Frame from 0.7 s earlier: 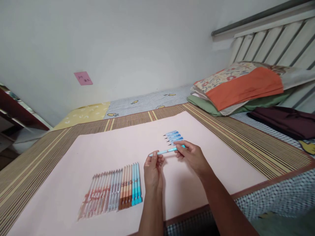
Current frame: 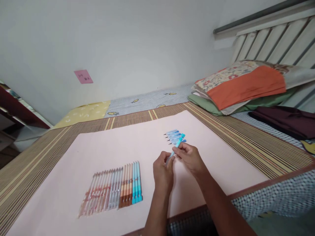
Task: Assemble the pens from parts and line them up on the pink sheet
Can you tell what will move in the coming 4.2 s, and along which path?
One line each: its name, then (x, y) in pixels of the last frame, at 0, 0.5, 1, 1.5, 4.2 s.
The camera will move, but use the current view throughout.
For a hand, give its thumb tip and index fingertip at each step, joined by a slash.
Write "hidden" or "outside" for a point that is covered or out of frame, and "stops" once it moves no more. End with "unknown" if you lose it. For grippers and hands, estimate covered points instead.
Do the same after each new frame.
light blue pen barrel with turquoise top: (179, 142) (178, 143) (177, 143) (174, 144) (187, 141)
light blue pen tip section: (170, 158) (173, 164) (173, 157) (172, 157) (136, 154)
left hand: (173, 156)/(174, 158) (173, 155)/(181, 163) (174, 155)/(178, 161) (177, 157)/(176, 160) (144, 150)/(144, 153)
right hand: (172, 147)/(179, 154) (177, 148)/(172, 151) (172, 150)/(176, 155) (172, 150)/(168, 151) (184, 146)/(183, 148)

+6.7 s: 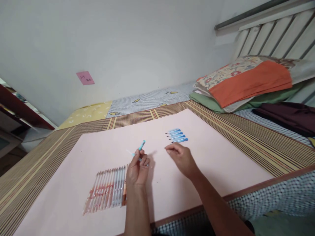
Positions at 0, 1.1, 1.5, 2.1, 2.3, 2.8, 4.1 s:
light blue pen barrel with turquoise top: (141, 147) (162, 155) (158, 151) (152, 149) (150, 149) (151, 149) (164, 150)
light blue pen tip section: (135, 156) (155, 157) (146, 154) (142, 156) (141, 157) (142, 157) (154, 157)
left hand: (141, 149)/(140, 151) (162, 156)/(162, 156) (156, 152)/(154, 151) (149, 152)/(149, 152) (147, 151)/(147, 152) (148, 151)/(148, 152) (160, 152)/(159, 154)
right hand: (167, 152)/(164, 151) (171, 146)/(163, 148) (166, 152)/(165, 149) (179, 149)/(173, 145) (182, 150)/(178, 149) (171, 160)/(168, 163) (168, 145)/(167, 145)

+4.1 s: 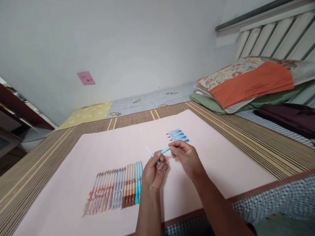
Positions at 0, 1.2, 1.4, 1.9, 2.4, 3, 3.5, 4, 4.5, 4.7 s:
light blue pen barrel with turquoise top: (165, 151) (164, 154) (163, 153) (174, 147) (183, 143) (178, 148) (176, 145) (174, 144) stops
light blue pen tip section: (155, 158) (157, 155) (152, 156) (159, 155) (169, 152) (170, 158) (170, 156) stops
left hand: (161, 153)/(161, 155) (166, 153)/(165, 154) (161, 151)/(158, 152) (167, 149)/(166, 149) (169, 152)/(172, 159) (174, 158)/(174, 159) (172, 158)/(170, 154) (171, 156)/(171, 155) (171, 154)/(167, 150) (171, 154)/(166, 152)
right hand: (170, 147)/(169, 146) (165, 155)/(160, 154) (167, 152)/(167, 152) (172, 145)/(171, 149) (179, 142)/(177, 144) (175, 151)/(172, 151) (171, 154)/(170, 154) (173, 151)/(169, 149) (171, 151)/(167, 149) (170, 151)/(170, 154)

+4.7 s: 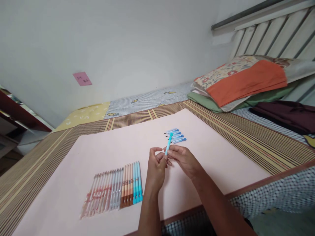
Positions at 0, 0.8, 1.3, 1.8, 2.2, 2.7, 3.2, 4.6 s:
light blue pen barrel with turquoise top: (169, 142) (170, 142) (175, 147) (173, 148) (172, 148) (174, 151) (174, 149) (158, 165)
light blue pen tip section: (166, 154) (168, 157) (173, 167) (169, 169) (168, 170) (170, 171) (172, 170) (152, 156)
left hand: (168, 154)/(162, 151) (170, 156)/(164, 141) (177, 158)/(179, 154) (173, 159)/(176, 155) (173, 159)/(176, 155) (174, 160)/(177, 156) (175, 159)/(178, 155) (94, 165)/(91, 163)
right hand: (167, 151)/(166, 153) (163, 150)/(171, 156) (182, 142)/(175, 136) (181, 145)/(173, 138) (182, 143)/(174, 135) (182, 144)/(173, 141) (184, 144)/(176, 135) (164, 169)/(162, 168)

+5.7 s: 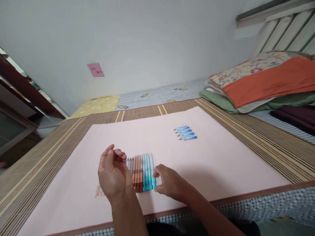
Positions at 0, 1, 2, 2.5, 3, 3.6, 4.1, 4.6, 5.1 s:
peach pen barrel with brown top: (142, 181) (142, 181) (146, 172) (184, 148) (191, 151) (188, 146) (191, 138) stops
peach pen tip section: (141, 163) (141, 163) (140, 163) (178, 155) (189, 171) (184, 164) (185, 152) (183, 160) (184, 160)
left hand: (115, 149)/(113, 147) (102, 153)/(100, 152) (124, 146)/(125, 143) (182, 152)/(181, 156) (192, 153)/(193, 158) (191, 149)/(191, 155) (193, 153)/(186, 154) (189, 150)/(189, 156) (189, 152)/(190, 156)
right hand: (159, 188)/(155, 179) (148, 193)/(147, 188) (150, 178)/(150, 176) (190, 138)/(185, 139) (192, 137)/(188, 141) (186, 143)/(187, 147) (185, 145)/(191, 151) (187, 141)/(183, 146) (187, 145)/(186, 149)

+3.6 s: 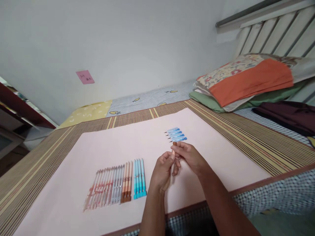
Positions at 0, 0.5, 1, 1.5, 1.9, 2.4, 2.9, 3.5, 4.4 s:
peach pen barrel with brown top: (174, 150) (177, 142) (175, 142) (176, 142) (175, 141) (174, 143) (174, 142) (171, 146) (154, 148)
peach pen tip section: (173, 168) (173, 156) (171, 164) (172, 164) (171, 163) (171, 156) (170, 157) (161, 151) (151, 150)
left hand: (176, 153)/(178, 158) (179, 156)/(173, 158) (174, 154)/(176, 160) (174, 156)/(177, 160) (173, 154)/(176, 159) (173, 154)/(174, 157) (172, 153)/(175, 159) (166, 149)/(167, 152) (156, 150)/(154, 149)
right hand: (172, 147)/(174, 151) (171, 149)/(178, 154) (173, 145)/(171, 150) (172, 149)/(173, 153) (172, 148)/(170, 150) (168, 152)/(172, 153) (169, 149)/(173, 153) (174, 151)/(174, 154) (188, 143)/(186, 141)

